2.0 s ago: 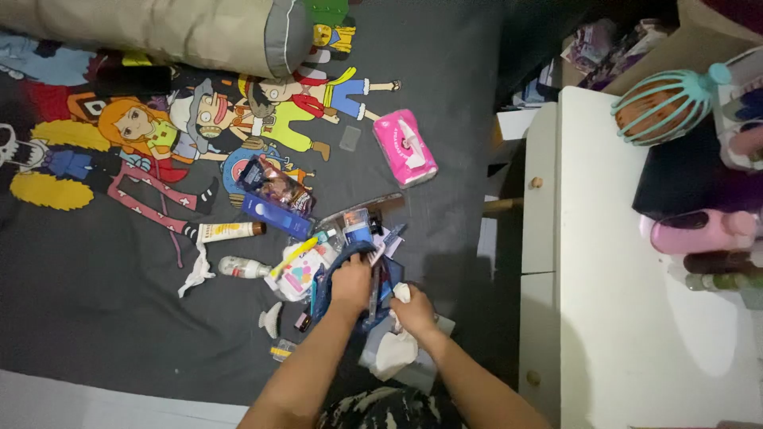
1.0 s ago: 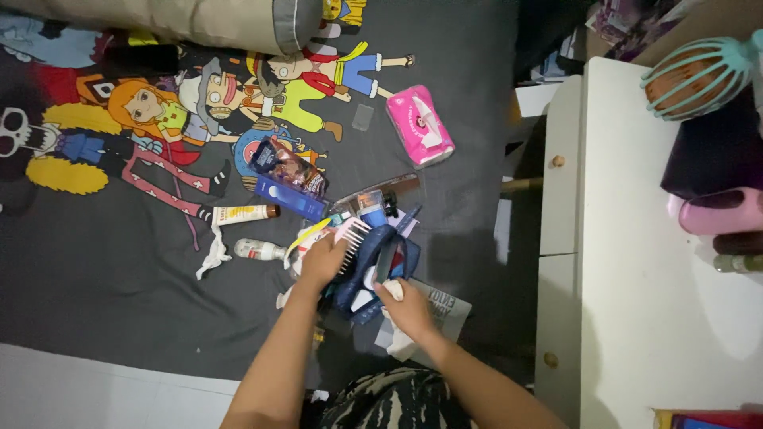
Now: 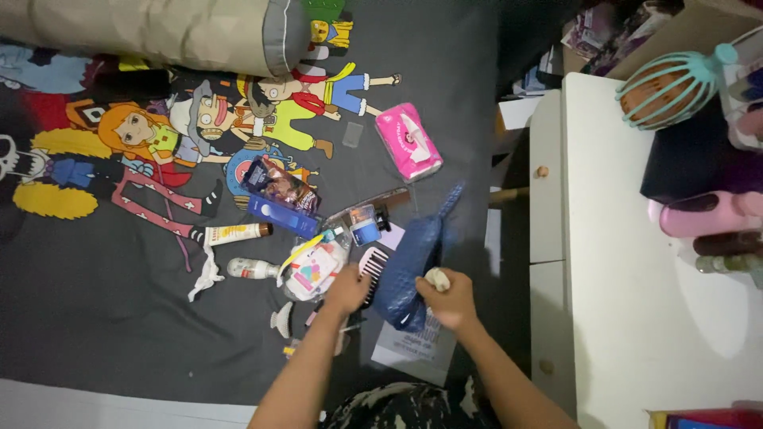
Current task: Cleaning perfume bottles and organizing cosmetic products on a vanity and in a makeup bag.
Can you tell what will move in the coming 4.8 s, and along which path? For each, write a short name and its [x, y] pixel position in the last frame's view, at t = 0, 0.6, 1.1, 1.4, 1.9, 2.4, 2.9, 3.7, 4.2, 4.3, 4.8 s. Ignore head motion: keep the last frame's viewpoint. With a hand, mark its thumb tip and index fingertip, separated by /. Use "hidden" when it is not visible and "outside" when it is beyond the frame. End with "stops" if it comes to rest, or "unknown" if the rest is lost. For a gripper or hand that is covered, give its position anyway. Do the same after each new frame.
white wiping cloth: [438, 281] [430, 302] [431, 296] [420, 301] [442, 287] [628, 367] outside outside outside outside outside
navy blue makeup bag: [411, 272] [393, 288] [401, 273] [399, 279] [424, 310] stops
blue-label perfume bottle: [365, 224] [366, 224] [371, 220] [366, 221] [379, 285] [524, 339] [665, 389] outside [697, 395] [697, 397] [677, 386]
brown-label perfume bottle: hidden hidden hidden hidden [400, 285] [582, 341] outside outside outside outside outside
left hand: [367, 275]/[359, 271] [360, 240]/[358, 218] [366, 221]/[365, 205] [377, 228]/[359, 211] [383, 280]/[411, 278] [560, 337]/[582, 340] outside outside outside outside outside
right hand: [418, 281]/[424, 291] [388, 307]/[400, 311] [396, 311]/[404, 292] [405, 299]/[416, 289] [433, 279]/[432, 277] [659, 377]/[668, 329] outside outside outside outside outside

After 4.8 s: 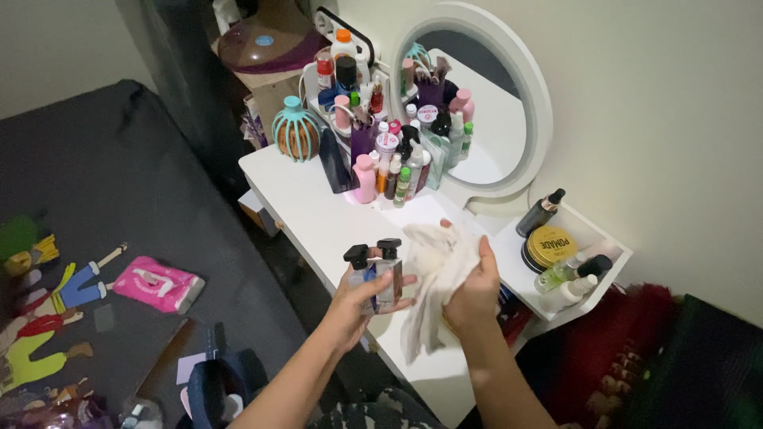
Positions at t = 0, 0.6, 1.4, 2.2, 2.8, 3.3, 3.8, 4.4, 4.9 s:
white wiping cloth: [436, 274] [402, 306] [418, 314] [424, 307] [425, 251] [393, 251] [380, 298] [376, 279] [366, 279]
blue-label perfume bottle: [362, 284] [362, 296] [358, 289] [364, 293] [368, 290] [359, 263] [340, 253] [341, 258] [339, 261]
brown-label perfume bottle: [386, 281] [389, 290] [384, 300] [399, 280] [396, 273] [383, 239] [365, 246] [364, 251] [365, 240]
left hand: [388, 272]/[385, 257] [396, 310]/[388, 270] [377, 280]/[395, 289] [375, 264]/[389, 269] [380, 257]/[407, 269] [376, 248]/[391, 251] [366, 250]/[367, 237] [369, 254]/[363, 243] [351, 243]/[363, 239]
right hand: [476, 238]/[441, 225] [406, 264]/[397, 259] [413, 279]/[403, 266] [437, 270]/[424, 244] [415, 243]/[415, 220] [390, 246]/[399, 201] [398, 241]/[389, 207] [378, 253]/[373, 221] [373, 286]/[366, 218]

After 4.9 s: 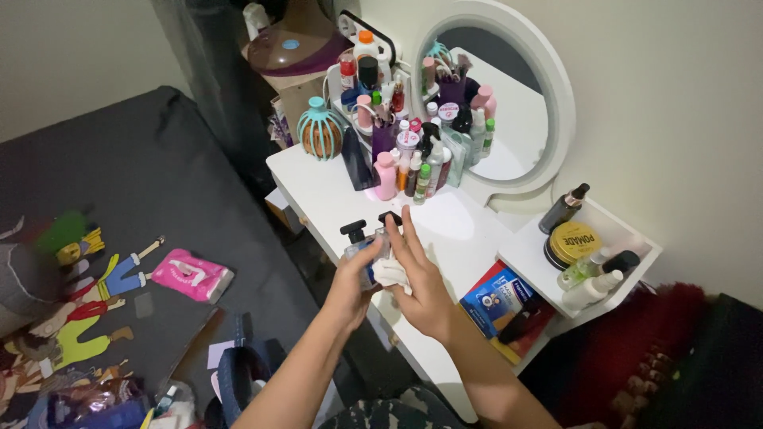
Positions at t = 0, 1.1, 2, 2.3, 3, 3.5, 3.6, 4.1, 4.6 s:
white wiping cloth: [390, 275] [406, 265] [423, 301] [429, 313] [447, 329] [444, 331] [449, 326] [388, 295] [347, 300]
blue-label perfume bottle: [362, 259] [357, 274] [374, 281] [375, 283] [340, 292] [339, 291] [334, 288] [349, 294] [334, 296]
brown-label perfume bottle: [387, 238] [396, 257] [415, 268] [411, 270] [431, 280] [424, 284] stops
left hand: [374, 241]/[385, 238] [382, 260]/[382, 260] [407, 281]/[401, 267] [404, 282]/[394, 266] [310, 255]/[359, 271] [310, 253]/[356, 267] [304, 250]/[352, 262] [328, 252]/[364, 279] [310, 260]/[338, 276]
right hand: [396, 282]/[390, 216] [405, 268]/[417, 222] [432, 258]/[427, 256] [423, 289]/[421, 258] [428, 285]/[445, 281] [440, 284]/[459, 270] [477, 293]/[482, 289] [391, 286]/[391, 262] [355, 292]/[338, 274]

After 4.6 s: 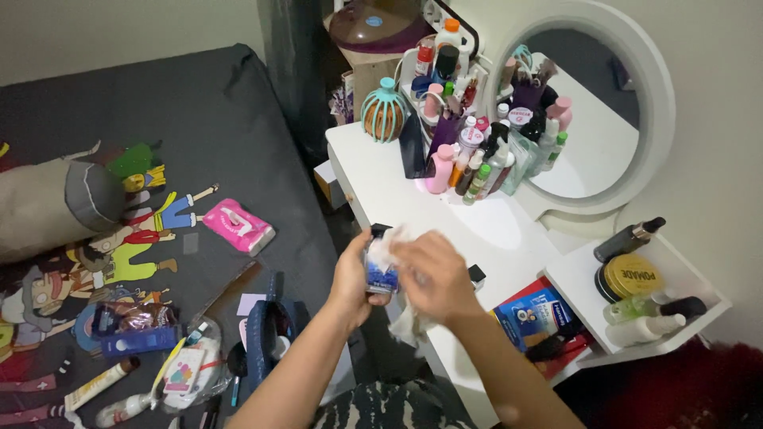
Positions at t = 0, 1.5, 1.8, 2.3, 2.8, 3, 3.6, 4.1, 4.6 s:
white wiping cloth: [396, 274] [379, 242] [383, 314] [397, 257] [387, 263] [367, 231] [375, 281] [415, 260] [365, 278]
blue-label perfume bottle: [381, 268] [372, 259] [354, 241] [350, 251] [356, 234] [368, 240] [362, 243] [352, 244] [350, 237]
left hand: [365, 228]/[390, 250] [356, 215]/[381, 224] [332, 201]/[359, 208] [334, 211]/[359, 229] [335, 208]/[361, 208] [349, 215]/[377, 209] [340, 211]/[374, 215] [327, 203]/[368, 209] [339, 204]/[364, 214]
right hand: [406, 268]/[394, 246] [385, 246]/[380, 232] [388, 278]/[380, 276] [397, 243]/[391, 236] [398, 222]/[401, 205] [371, 228]/[369, 212] [368, 250]/[358, 238] [426, 212]/[425, 201] [364, 274]/[353, 264]

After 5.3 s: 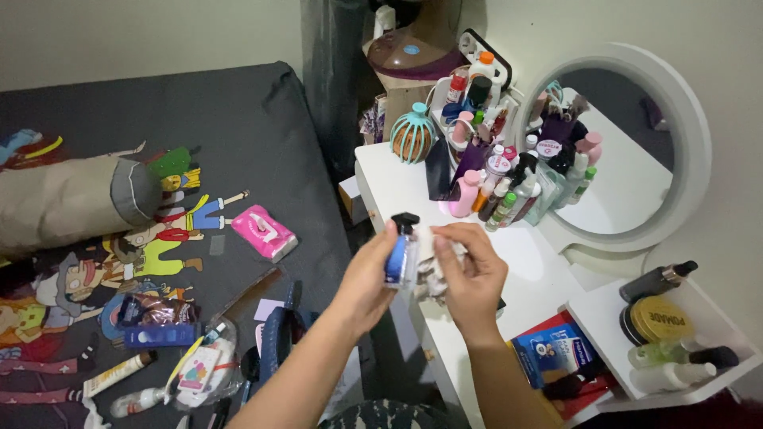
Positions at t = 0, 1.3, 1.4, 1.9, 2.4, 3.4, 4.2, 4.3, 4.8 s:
white wiping cloth: [432, 262] [388, 279] [389, 280] [430, 290] [437, 286] [452, 297] [438, 305] [419, 322] [436, 302]
blue-label perfume bottle: [401, 257] [373, 253] [370, 254] [406, 272] [401, 268] [421, 289] [413, 280] [409, 274] [402, 271]
left hand: [387, 224]/[417, 232] [356, 230]/[384, 246] [351, 228]/[380, 243] [422, 295]/[415, 251] [409, 296]/[414, 260] [414, 306]/[425, 270] [414, 313]/[423, 253] [411, 307]/[419, 253] [421, 291]/[407, 252]
right hand: [437, 243]/[434, 232] [387, 291]/[372, 273] [395, 294]/[377, 278] [423, 260]/[420, 246] [449, 261]/[446, 256] [438, 282]/[435, 271] [443, 266]/[425, 259] [434, 277]/[421, 253] [441, 277]/[434, 277]

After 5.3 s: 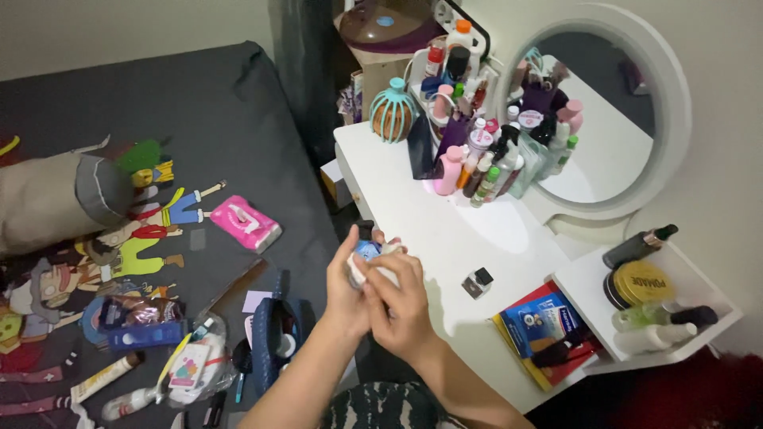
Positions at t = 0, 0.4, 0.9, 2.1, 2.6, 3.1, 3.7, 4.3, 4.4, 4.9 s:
white wiping cloth: [379, 272] [386, 255] [370, 281] [408, 342] [415, 283] [454, 264] [468, 269] [464, 269] [456, 269] [472, 266]
blue-label perfume bottle: [366, 256] [373, 272] [363, 262] [443, 311] [466, 302] [469, 296] [472, 295] [473, 292] [469, 293] [490, 281]
brown-label perfume bottle: [477, 282] [477, 282] [477, 282] [477, 282] [477, 282] [477, 282] [487, 281] [487, 280] [484, 281] [510, 270]
left hand: [353, 230]/[387, 240] [360, 234]/[408, 229] [359, 236]/[391, 232] [432, 276]/[439, 307] [426, 308]/[428, 289] [451, 311]/[466, 262] [460, 308]/[473, 278] [462, 311]/[470, 278] [459, 313]/[465, 276] [478, 299]/[481, 276]
right hand: [370, 284]/[358, 258] [398, 266]/[383, 238] [380, 291]/[366, 272] [449, 309]/[458, 293] [457, 302]/[470, 293] [456, 304]/[483, 293] [468, 298]/[489, 269] [470, 300]/[482, 270] [471, 303]/[476, 270] [493, 291]/[499, 269]

